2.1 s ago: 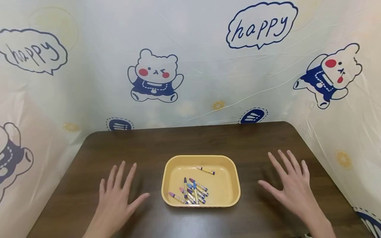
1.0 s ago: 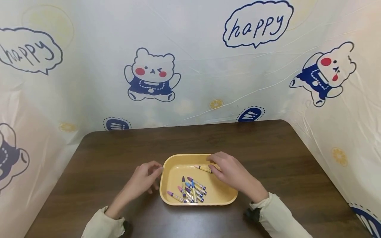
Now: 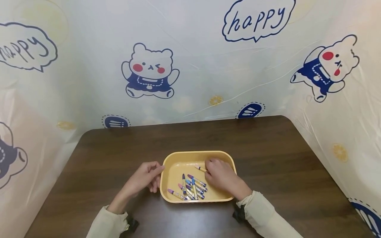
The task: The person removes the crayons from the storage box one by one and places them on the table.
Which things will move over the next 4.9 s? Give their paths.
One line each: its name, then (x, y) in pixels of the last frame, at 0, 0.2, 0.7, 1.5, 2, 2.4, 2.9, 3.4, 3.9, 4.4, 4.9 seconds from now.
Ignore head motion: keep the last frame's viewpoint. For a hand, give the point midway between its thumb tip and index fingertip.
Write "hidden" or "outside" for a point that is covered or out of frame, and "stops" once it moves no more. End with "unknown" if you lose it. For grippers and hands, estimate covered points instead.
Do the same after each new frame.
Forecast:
peach crayon: (203, 170) (203, 170) (204, 166) (221, 158) (247, 161) (250, 172) (250, 173) (251, 174) (251, 172) (251, 174) (251, 176)
right hand: (202, 172) (203, 172) (204, 171) (220, 164) (244, 167) (247, 176) (248, 180) (248, 181) (247, 173) (223, 170) (192, 183)

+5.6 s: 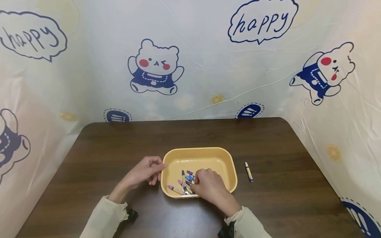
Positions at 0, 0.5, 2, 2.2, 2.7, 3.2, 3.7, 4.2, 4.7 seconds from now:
blue crayon: (193, 182) (194, 179) (258, 165) (256, 169) (251, 170) (248, 171) stops
right hand: (191, 187) (193, 183) (252, 165) (252, 170) (246, 173) (242, 175) (242, 168) (227, 165) (198, 170)

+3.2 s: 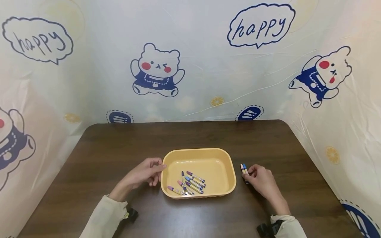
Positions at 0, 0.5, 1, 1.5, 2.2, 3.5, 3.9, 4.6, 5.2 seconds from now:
dark indigo crayon: (183, 180) (183, 180) (183, 180) (183, 180) (184, 179) (186, 172) (189, 166) (240, 158) (254, 171)
right hand: (241, 175) (241, 169) (226, 166) (197, 170) (181, 185) (182, 177) (183, 171) (235, 162) (250, 172)

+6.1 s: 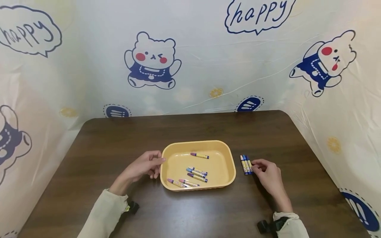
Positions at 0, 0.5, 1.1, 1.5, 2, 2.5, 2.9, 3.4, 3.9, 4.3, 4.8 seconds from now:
magenta crayon: (200, 155) (200, 155) (200, 155) (200, 155) (200, 155) (200, 155) (197, 156) (196, 160) (198, 163) (199, 162) (198, 158)
right hand: (247, 165) (246, 165) (245, 164) (241, 160) (232, 154) (205, 148) (195, 156) (197, 161) (194, 164) (195, 163) (194, 159)

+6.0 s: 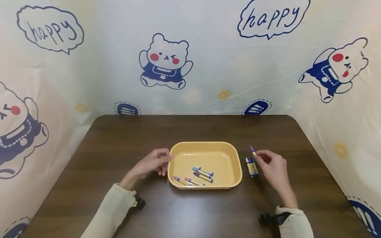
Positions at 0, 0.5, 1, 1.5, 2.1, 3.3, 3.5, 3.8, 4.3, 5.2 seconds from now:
magenta crayon: (255, 154) (260, 163) (258, 167) stops
right hand: (249, 156) (255, 164) (254, 165) (254, 165) (255, 164) (209, 162) (201, 166) (202, 171) (204, 174) (203, 168)

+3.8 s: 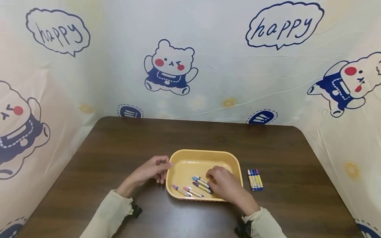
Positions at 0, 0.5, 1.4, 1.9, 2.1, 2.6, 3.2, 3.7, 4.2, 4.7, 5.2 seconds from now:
white crayon: (204, 180) (207, 181) (208, 176) (220, 164) (241, 164) (267, 173) (263, 178) (262, 179) (262, 179) (264, 179) (266, 179)
right hand: (203, 181) (204, 183) (204, 177) (215, 167) (237, 167) (262, 174) (260, 178) (258, 178) (259, 176) (244, 173) (213, 177)

